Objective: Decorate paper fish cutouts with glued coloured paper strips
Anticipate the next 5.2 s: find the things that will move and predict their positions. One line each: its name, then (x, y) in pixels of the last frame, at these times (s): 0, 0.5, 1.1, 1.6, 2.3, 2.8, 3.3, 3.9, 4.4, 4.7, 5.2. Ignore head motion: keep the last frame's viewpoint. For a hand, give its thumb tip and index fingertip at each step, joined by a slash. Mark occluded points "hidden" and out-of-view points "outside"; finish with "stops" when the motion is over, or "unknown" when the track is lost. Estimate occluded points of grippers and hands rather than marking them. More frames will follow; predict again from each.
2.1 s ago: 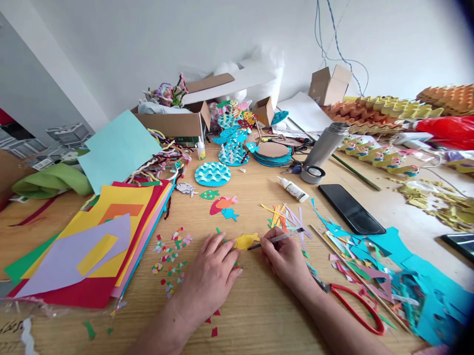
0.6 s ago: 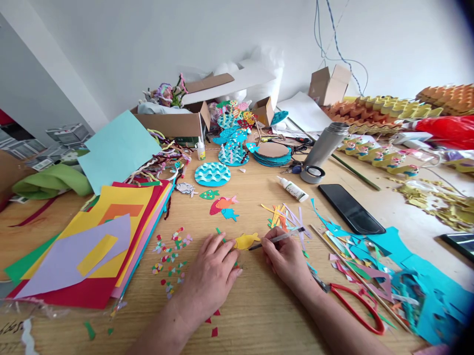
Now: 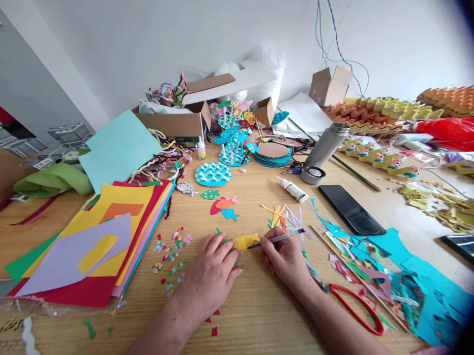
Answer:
black and clear pen: (276, 239) (277, 239) (289, 237) (249, 198) stops
green paper strip: (224, 240) (224, 240) (224, 240) (224, 240) (227, 249) (226, 245) (227, 250) (225, 253) (223, 254) stops
left hand: (240, 268)/(243, 253) (239, 268)/(242, 253) (239, 268)/(242, 253) (239, 268)/(240, 257) (215, 237)/(223, 228) (212, 235)/(220, 225) (212, 236)/(220, 228) (212, 237)/(219, 226) (210, 236)/(216, 226) (210, 235)/(215, 226) (207, 233)/(213, 224)
right hand: (259, 237)/(263, 245) (261, 239)/(265, 246) (270, 233)/(274, 243) (260, 197)/(244, 190) (234, 265)/(236, 269) (236, 262)/(236, 272) (241, 261)/(236, 270) (239, 263)/(233, 271) (244, 268)/(234, 274) (238, 263)/(233, 270) (239, 261)/(231, 268)

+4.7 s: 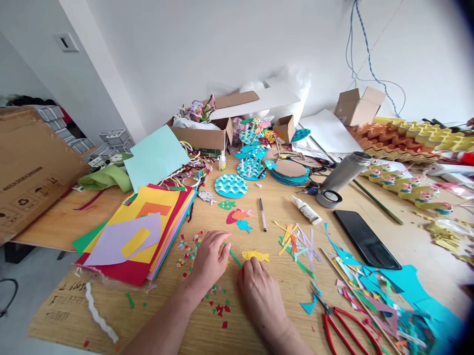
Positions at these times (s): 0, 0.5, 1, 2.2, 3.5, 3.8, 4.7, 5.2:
yellow paper fish: (255, 255) (255, 255) (255, 255) (255, 255) (255, 257) (254, 256) (256, 257) (266, 253)
green paper strip: (237, 260) (235, 258) (234, 259) (240, 271) (294, 251) (294, 246) (277, 244) (304, 242)
left hand: (227, 243)/(232, 235) (225, 241)/(230, 233) (225, 240)/(230, 233) (243, 255)/(239, 249) (242, 257)/(244, 252) (239, 256)/(242, 251) (242, 256)/(245, 251) (251, 249)/(251, 239)
right hand: (249, 271)/(244, 277) (250, 270)/(242, 274) (245, 269)/(243, 277) (241, 280)/(249, 292) (298, 258)/(293, 263) (297, 252)/(291, 256) (278, 249)/(275, 253) (305, 251)/(300, 251)

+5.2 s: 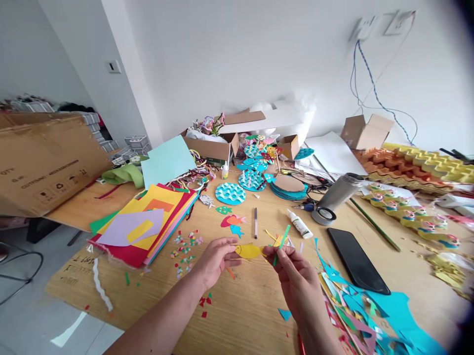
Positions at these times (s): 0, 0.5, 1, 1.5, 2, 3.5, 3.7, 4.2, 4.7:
yellow paper fish: (249, 251) (243, 242) (234, 231) (234, 232) (238, 237) stops
green paper strip: (282, 245) (287, 238) (231, 247) (234, 250) (234, 245) stops
left hand: (236, 247)/(238, 240) (239, 241)/(240, 234) (229, 233)/(230, 226) (230, 236)/(230, 228) (233, 240)/(234, 231) (235, 241)/(236, 233) (236, 241)/(236, 234) (237, 240)/(236, 234) (233, 236)/(235, 237)
right hand: (279, 250)/(278, 252) (279, 245)/(279, 246) (229, 250)/(229, 256) (232, 250)/(231, 254) (234, 248)/(231, 257) stops

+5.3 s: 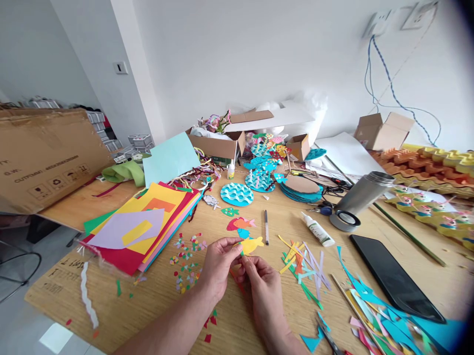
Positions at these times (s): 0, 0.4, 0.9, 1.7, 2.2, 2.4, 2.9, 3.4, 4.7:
yellow paper fish: (250, 246) (250, 245) (252, 247) (251, 248) (251, 247) (251, 246) (234, 227) (219, 217) (223, 219)
green paper strip: (243, 255) (243, 256) (244, 257) (245, 256) (245, 255) (245, 255) (238, 247) (230, 236) (233, 240)
orange paper strip: (235, 279) (235, 279) (235, 279) (235, 279) (235, 279) (235, 279) (235, 279) (230, 272) (236, 266)
left hand: (247, 244)/(245, 241) (246, 244)/(244, 241) (248, 246)/(244, 240) (245, 246)/(243, 254) (245, 246)/(245, 256) (245, 246)/(245, 255) (228, 231)/(227, 231) (211, 223)/(213, 221) (215, 225)/(217, 224)
right hand: (242, 256)/(241, 270) (242, 255)/(240, 269) (243, 256)/(242, 266) (244, 257)/(249, 267) (244, 256)/(248, 265) (245, 255)/(248, 265) (250, 250)/(249, 254) (237, 273)/(235, 279) (242, 265)/(242, 275)

